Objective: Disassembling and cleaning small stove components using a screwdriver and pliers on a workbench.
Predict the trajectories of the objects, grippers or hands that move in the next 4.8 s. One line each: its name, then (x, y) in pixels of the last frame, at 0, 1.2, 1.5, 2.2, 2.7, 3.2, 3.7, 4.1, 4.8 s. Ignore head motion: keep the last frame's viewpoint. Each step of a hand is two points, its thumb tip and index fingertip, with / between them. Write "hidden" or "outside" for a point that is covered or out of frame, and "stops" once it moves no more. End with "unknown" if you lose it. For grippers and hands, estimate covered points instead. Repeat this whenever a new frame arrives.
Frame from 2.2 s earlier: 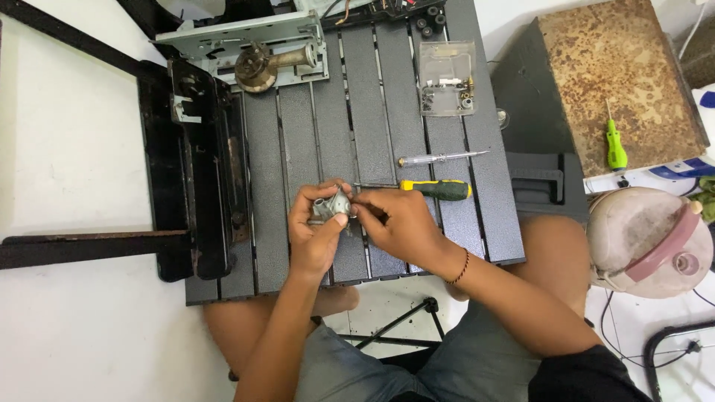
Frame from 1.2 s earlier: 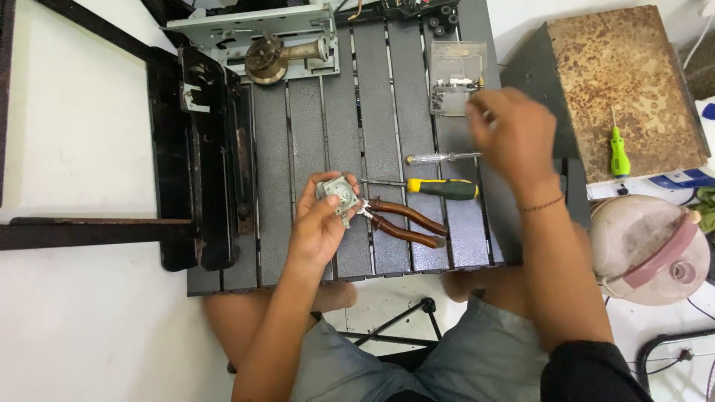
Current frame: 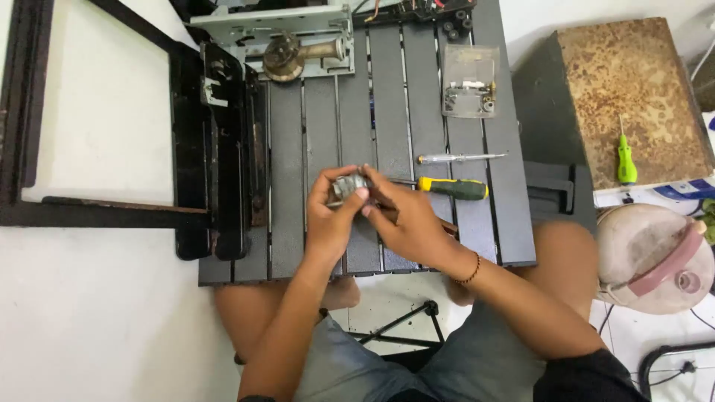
grey metal regulator body: (347, 189) (344, 174) (343, 176) (352, 176) (353, 177) (352, 180) (357, 180) (354, 200) (355, 209)
square silver cover plate: (354, 184) (402, 164) (425, 131) (423, 127) (420, 128) (427, 129) stops
round black rubber diaphragm: hidden (346, 174) (345, 176) (354, 176) (355, 177) (361, 176) (370, 178) (371, 184) (366, 191)
clear tester screwdriver: (457, 157) (457, 157) (469, 159) (494, 163) (480, 155) (463, 146) stops
left hand: (365, 193)/(354, 174) (340, 188)/(337, 150) (343, 188)/(339, 161) (345, 185)/(348, 161) (346, 186)/(351, 161) (370, 195)/(359, 161) (370, 197)/(358, 164) (383, 198)/(368, 178) (367, 199)/(362, 196)
right hand: (369, 210)/(362, 170) (397, 161)/(389, 161) (423, 130)/(422, 124) (422, 126)/(432, 119) (421, 127)/(428, 116) (366, 181)/(358, 172) (379, 171)/(379, 167) (382, 180)/(378, 181) (373, 189)/(369, 190)

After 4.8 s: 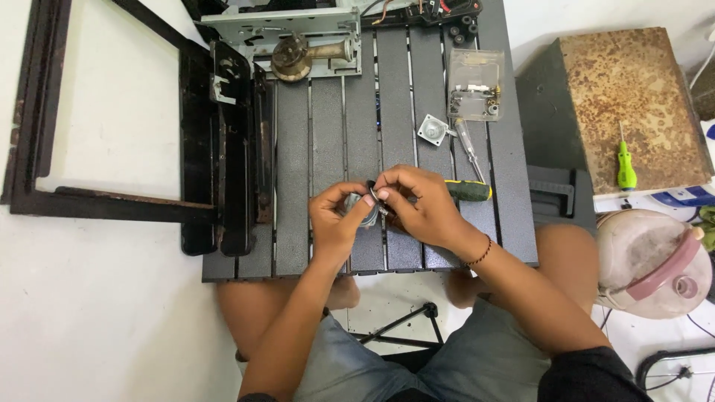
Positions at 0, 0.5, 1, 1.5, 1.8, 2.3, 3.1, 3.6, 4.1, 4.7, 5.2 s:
round black rubber diaphragm: (372, 191) (373, 195) (385, 206) (388, 210) (379, 198) (378, 195) stops
left hand: (373, 199)/(367, 196) (366, 198)/(370, 196) (379, 205)/(379, 210) (381, 210)/(384, 210) (372, 198)/(375, 195) (373, 198)/(373, 194) stops
right hand: (379, 189)/(375, 189) (379, 194)/(377, 192) (394, 208)/(412, 221) (394, 212)/(406, 217) (389, 202)/(380, 196) (385, 193)/(380, 187) (384, 190)/(376, 188) stops

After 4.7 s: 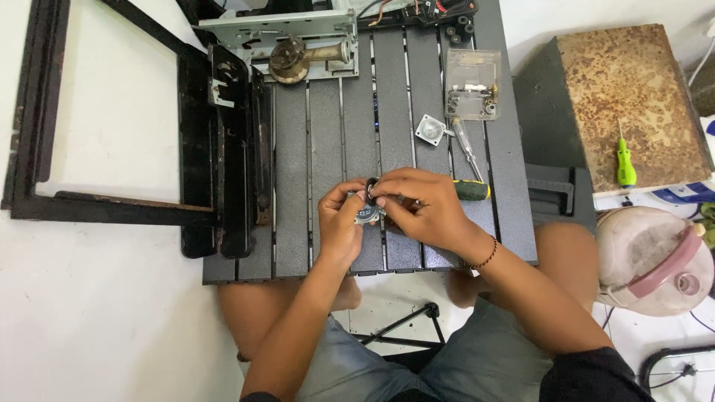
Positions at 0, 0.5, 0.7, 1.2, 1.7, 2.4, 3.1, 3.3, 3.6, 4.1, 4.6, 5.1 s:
round black rubber diaphragm: (372, 190) (374, 190) (374, 190) (374, 190) (378, 195) (380, 202) (379, 199) (381, 199) (388, 197) (441, 117) (427, 127) (430, 128)
right hand: (377, 193)/(372, 193) (378, 194)/(372, 190) (378, 194)/(373, 191) (380, 194)/(375, 190) (436, 130)/(432, 126) (383, 205)/(361, 187) (378, 210)/(365, 186) (382, 208)/(371, 188) (393, 196)/(378, 186) (442, 128)/(442, 109) (439, 133)/(426, 117) (433, 137)/(424, 113)

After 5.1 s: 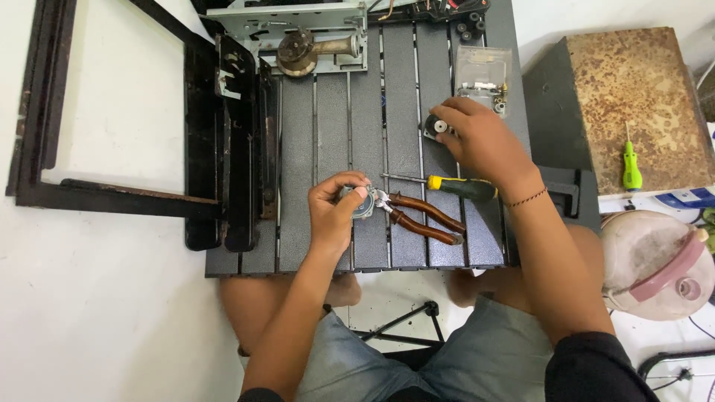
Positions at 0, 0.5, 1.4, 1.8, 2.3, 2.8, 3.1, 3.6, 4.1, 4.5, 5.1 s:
grey metal regulator body: (359, 201) (357, 201) (349, 198) (346, 196) (351, 196) (351, 196) (355, 199) (360, 187) (367, 183) (368, 183) (363, 178)
square silver cover plate: (433, 130) (432, 125) (389, 37) stops
round black rubber diaphragm: (438, 126) (434, 124) (389, 35) stops
left hand: (368, 192)/(365, 189) (367, 192)/(364, 189) (356, 188)/(355, 185) (354, 186)/(352, 182) (358, 186)/(355, 183) (357, 187)/(355, 185) (364, 189)/(362, 184) (343, 170)/(363, 169) (358, 184)/(369, 164) stops
right hand: (440, 136)/(432, 112) (441, 137)/(433, 128) (403, 49)/(388, 35) (417, 30)/(409, 13) (439, 114)/(503, 56) (461, 110)/(510, 54) (384, 178)/(376, 157) (384, 164)/(378, 154) (377, 179)/(368, 172) (379, 172)/(370, 165) (442, 29)/(444, 25)

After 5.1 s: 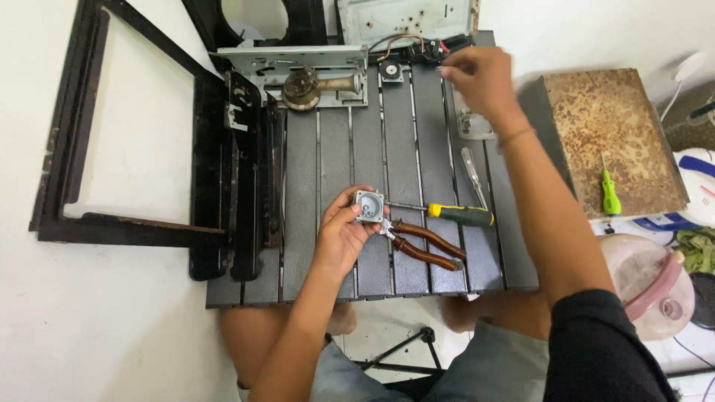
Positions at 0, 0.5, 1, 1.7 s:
left hand: (363, 208)/(370, 193) (360, 208)/(366, 191) (359, 208)/(365, 192) (393, 225)/(348, 175)
right hand: (438, 69)/(440, 67) (403, 69)/(402, 70) (400, 70)/(402, 69) (386, 225)/(360, 200)

